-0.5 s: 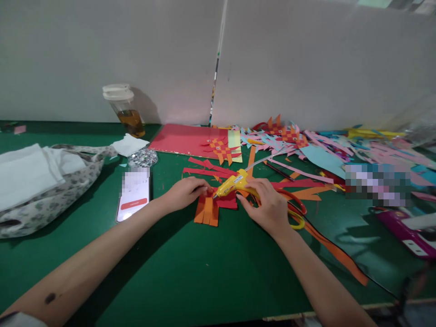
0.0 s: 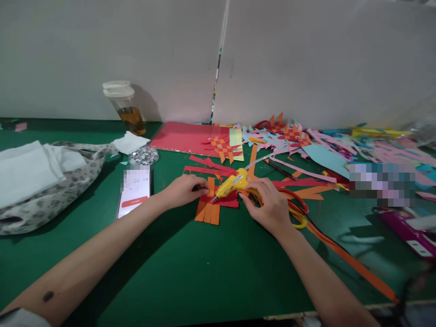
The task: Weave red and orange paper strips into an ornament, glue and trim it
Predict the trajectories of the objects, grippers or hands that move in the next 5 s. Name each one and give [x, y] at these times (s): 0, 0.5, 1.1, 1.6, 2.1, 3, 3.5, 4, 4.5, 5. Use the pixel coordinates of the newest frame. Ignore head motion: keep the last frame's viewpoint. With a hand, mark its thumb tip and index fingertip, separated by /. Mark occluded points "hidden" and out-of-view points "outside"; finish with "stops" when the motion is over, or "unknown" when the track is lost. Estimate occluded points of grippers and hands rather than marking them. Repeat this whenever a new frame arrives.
right hand: [245, 195]/[247, 189] [246, 194]/[245, 194] [249, 192]/[251, 199] stops

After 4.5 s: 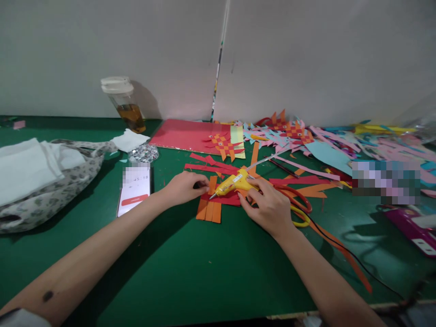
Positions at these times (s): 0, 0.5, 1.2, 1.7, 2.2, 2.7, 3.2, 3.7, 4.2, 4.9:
yellow hot glue gun: [234, 183] [237, 182] [232, 188] [232, 188] [269, 170] [265, 173] [262, 175] [262, 174] [268, 175] [267, 179]
red and orange woven paper ornament: [213, 200] [213, 200] [212, 200] [212, 200] [215, 198] [215, 199] [215, 198] [216, 197] [213, 197] [205, 185]
left hand: [206, 189]/[206, 191] [206, 189]/[206, 191] [206, 189]/[206, 191] [206, 189]/[206, 191] [212, 189]/[207, 190] [212, 199]/[206, 193] [214, 201]/[206, 194] [216, 200]/[212, 179] [213, 200]/[206, 186] [210, 196]/[203, 181]
right hand: [244, 195]/[249, 199] [246, 194]/[251, 199] [242, 198]/[246, 199] [243, 199]/[248, 203] [271, 177]/[279, 186] [268, 179]/[276, 187] [264, 180]/[275, 188] [263, 180]/[274, 186] [272, 179]/[281, 182] [302, 214]/[297, 207]

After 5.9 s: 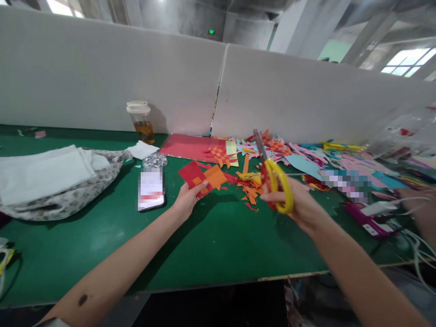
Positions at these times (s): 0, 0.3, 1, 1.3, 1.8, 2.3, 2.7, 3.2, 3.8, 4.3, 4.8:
yellow and red handled scissors: [269, 173] [248, 197] [240, 209] [244, 210] [238, 208] [232, 206] stops
left hand: [207, 182]/[206, 177] [210, 184]/[205, 177] [209, 183]/[206, 177] [208, 182]/[204, 175] [209, 183]/[207, 176] [210, 186]/[207, 179] [212, 189]/[209, 184] stops
right hand: [261, 196]/[267, 189] [236, 208]/[246, 201] [232, 213]/[244, 208] [241, 217]/[252, 210] [233, 214]/[245, 206] [226, 213]/[238, 206] [226, 209]/[237, 200] [226, 211]/[238, 200] [227, 210]/[241, 202] [227, 210]/[241, 203] [226, 211]/[240, 206]

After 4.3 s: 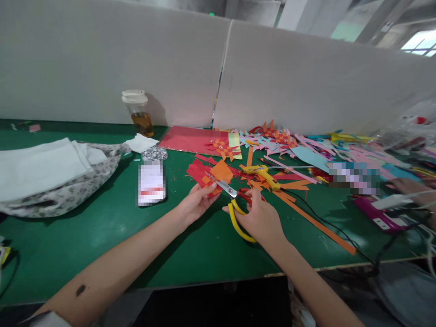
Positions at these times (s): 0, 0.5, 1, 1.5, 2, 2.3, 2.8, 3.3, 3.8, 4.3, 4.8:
red and orange woven paper ornament: [208, 176] [208, 176] [209, 177] [209, 178] [209, 179] [208, 178] [205, 176] [205, 176] [213, 177] [214, 180] [215, 186]
yellow and red handled scissors: [235, 197] [235, 197] [236, 197] [238, 197] [239, 199] [238, 199] [240, 196] [248, 191] [255, 186] [245, 197] [240, 197]
left hand: [216, 184]/[214, 179] [216, 185]/[215, 179] [217, 185]/[216, 180] [216, 181]/[216, 176] [216, 181]/[216, 178] [217, 180]/[216, 179] [213, 177]/[212, 174] [212, 178]/[210, 173] [212, 178]/[211, 173] [212, 176]/[212, 175] [216, 180]/[215, 180]

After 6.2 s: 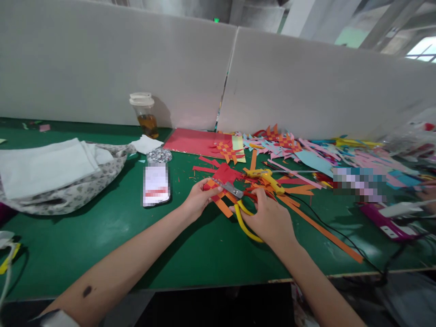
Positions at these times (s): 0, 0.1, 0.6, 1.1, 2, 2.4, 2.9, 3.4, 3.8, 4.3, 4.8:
yellow and red handled scissors: [240, 198] [240, 198] [241, 199] [241, 199] [242, 197] [249, 197] [256, 193] [244, 202] [242, 201] stops
left hand: [224, 187]/[221, 181] [223, 187]/[222, 181] [224, 188]/[222, 181] [224, 188]/[221, 181] [223, 188]/[221, 181] [216, 179]/[214, 180] [217, 180]/[215, 179] [216, 179]/[213, 176] [220, 184]/[216, 179] stops
right hand: [239, 205]/[253, 199] [239, 205]/[253, 199] [238, 206]/[252, 199] [237, 205]/[252, 198] [238, 205]/[253, 198] [247, 204]/[260, 200] [251, 200]/[261, 198] [241, 211]/[253, 203] [239, 210]/[250, 202] [237, 209]/[248, 203] [234, 207]/[249, 202]

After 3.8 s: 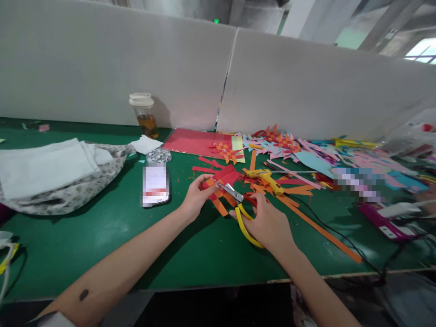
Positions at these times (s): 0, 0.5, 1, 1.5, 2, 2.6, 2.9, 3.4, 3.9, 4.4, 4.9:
yellow and red handled scissors: [241, 201] [240, 200] [239, 201] [239, 199] [241, 200] [243, 202] [243, 204] [244, 201] [242, 189] [241, 178] [258, 172]
left hand: [220, 184]/[215, 179] [221, 186]/[215, 181] [220, 186]/[214, 182] [220, 185]/[214, 181] [221, 186]/[214, 182] [221, 186]/[220, 187] [222, 188]/[221, 187] [221, 186]/[218, 185] [217, 182]/[217, 184] [222, 187]/[220, 190] [217, 180]/[217, 183]

